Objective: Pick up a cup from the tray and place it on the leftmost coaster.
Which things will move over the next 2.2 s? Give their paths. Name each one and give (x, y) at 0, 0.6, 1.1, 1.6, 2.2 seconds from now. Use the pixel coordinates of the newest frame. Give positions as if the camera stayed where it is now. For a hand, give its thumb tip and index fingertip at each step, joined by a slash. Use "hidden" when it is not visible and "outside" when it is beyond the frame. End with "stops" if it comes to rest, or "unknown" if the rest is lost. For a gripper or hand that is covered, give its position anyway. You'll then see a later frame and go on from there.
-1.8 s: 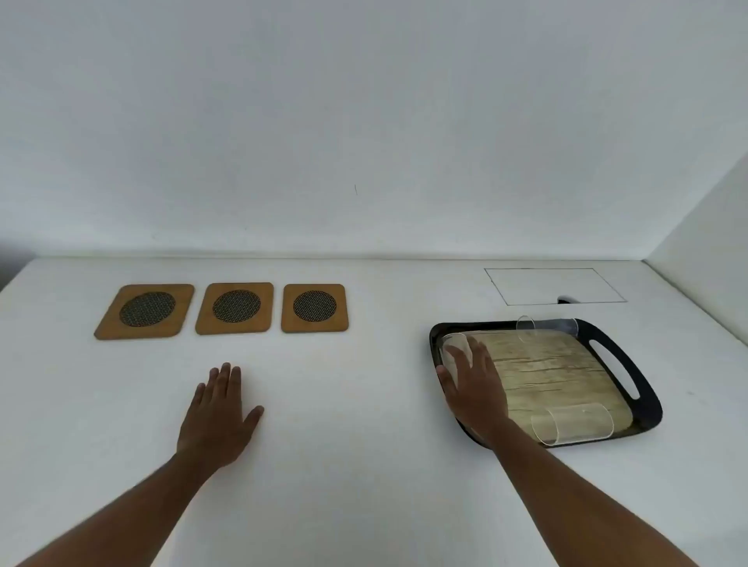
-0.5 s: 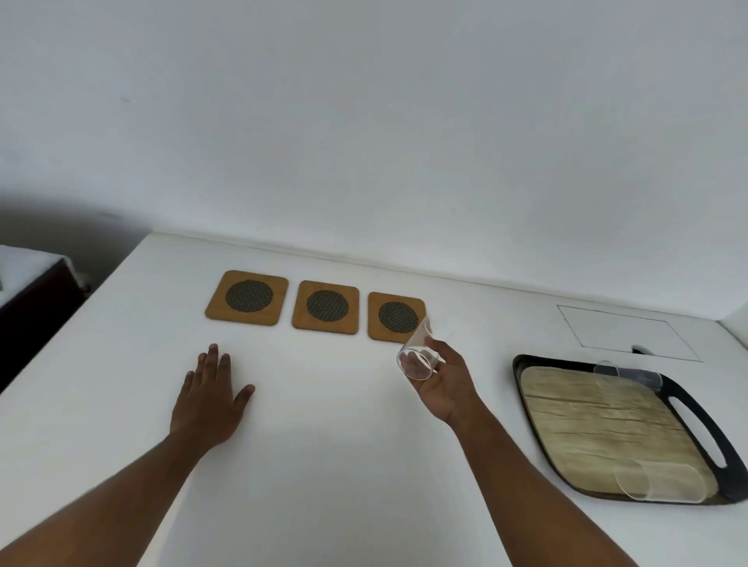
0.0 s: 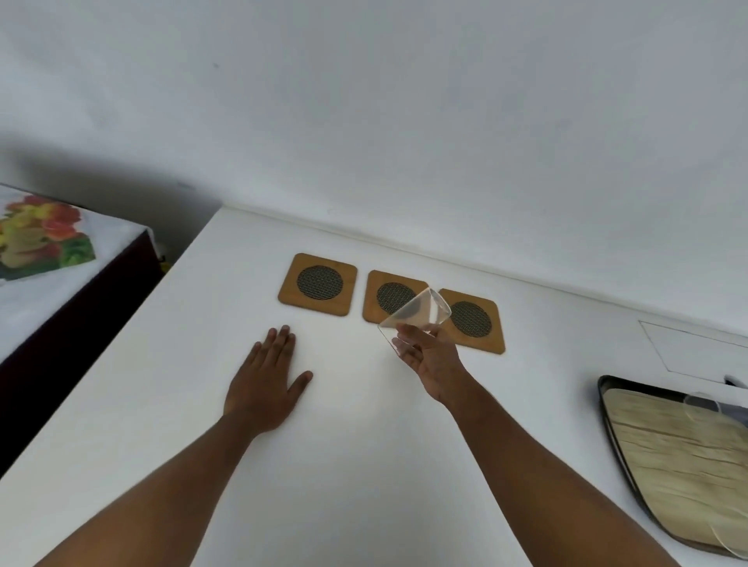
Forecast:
clear glass cup: (415, 320) (335, 271) (329, 261) (323, 263) (320, 264)
right hand: (398, 327)/(409, 323) (313, 291)/(348, 270) (311, 284)/(336, 273) (305, 283)/(332, 270) (300, 290)/(336, 263)

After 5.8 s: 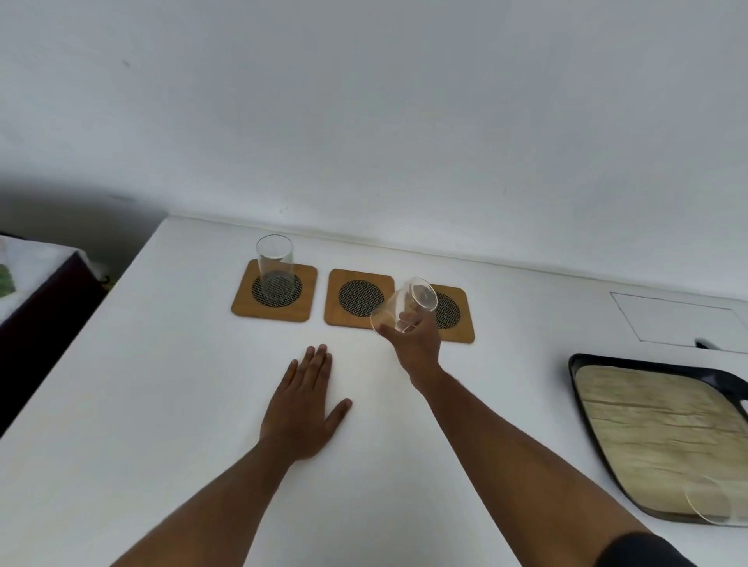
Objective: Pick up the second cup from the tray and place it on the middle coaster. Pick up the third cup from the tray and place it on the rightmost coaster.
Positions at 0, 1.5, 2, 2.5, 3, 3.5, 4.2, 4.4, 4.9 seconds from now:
clear glass cup: (404, 306) (364, 279) stops
clear glass cup: (718, 500) (718, 500) (718, 500) (718, 500) (718, 500) (699, 439) (525, 401) (478, 387) (461, 351)
left hand: (347, 397)/(326, 351) (344, 392)/(322, 349) (359, 401)/(338, 358) (504, 444)/(476, 396) (538, 449)/(506, 402) (537, 441)/(510, 401) (548, 411)/(506, 402) (503, 397)/(465, 381) (481, 374)/(444, 342)
right hand: (376, 325)/(404, 316) (349, 306)/(383, 283) (444, 349)/(467, 333) (664, 437)/(691, 433) (684, 458)/(704, 460) (677, 458)/(696, 426) (514, 441)/(541, 367) (517, 392)/(519, 354) (486, 380)/(504, 347)

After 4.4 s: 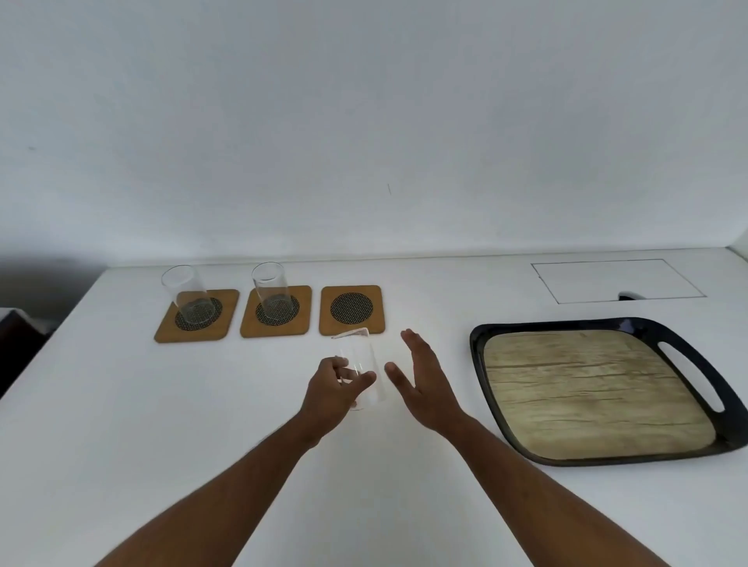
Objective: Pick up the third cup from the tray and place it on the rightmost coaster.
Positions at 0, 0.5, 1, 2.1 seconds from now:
clear glass cup: (356, 366) (347, 341) (346, 294) (349, 290)
left hand: (373, 371)/(350, 364) (363, 355)/(333, 332) (364, 309)/(337, 290) (364, 299)/(341, 281)

